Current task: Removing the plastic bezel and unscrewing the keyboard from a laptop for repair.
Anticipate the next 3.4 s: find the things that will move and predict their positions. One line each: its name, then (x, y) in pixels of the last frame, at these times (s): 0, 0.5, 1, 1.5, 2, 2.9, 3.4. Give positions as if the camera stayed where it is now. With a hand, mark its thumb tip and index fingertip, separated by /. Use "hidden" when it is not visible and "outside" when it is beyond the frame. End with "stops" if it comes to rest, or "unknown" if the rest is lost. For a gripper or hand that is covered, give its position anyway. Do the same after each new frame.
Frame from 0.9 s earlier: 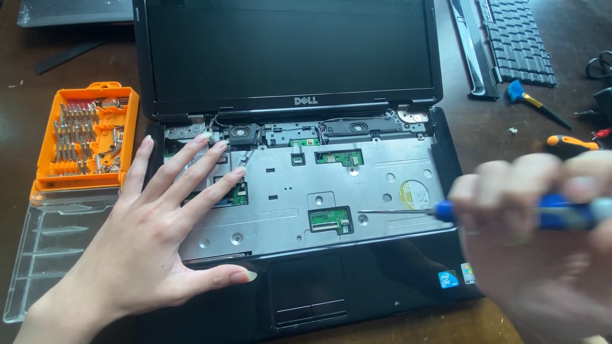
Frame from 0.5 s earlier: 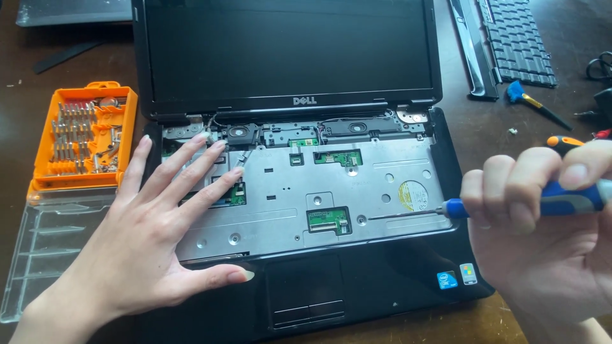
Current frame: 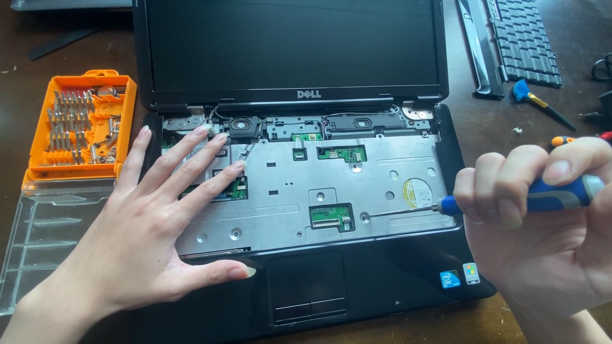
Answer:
blue and grey screwdriver: (535, 196) (528, 210) (529, 215) (533, 219) (521, 208) (448, 149) (452, 151)
right hand: (607, 190)/(548, 187) (600, 219)/(537, 202) (594, 226)/(539, 210) (591, 239)/(546, 219) (586, 215)/(538, 188) (553, 116)/(429, 129) (534, 105)/(446, 133)

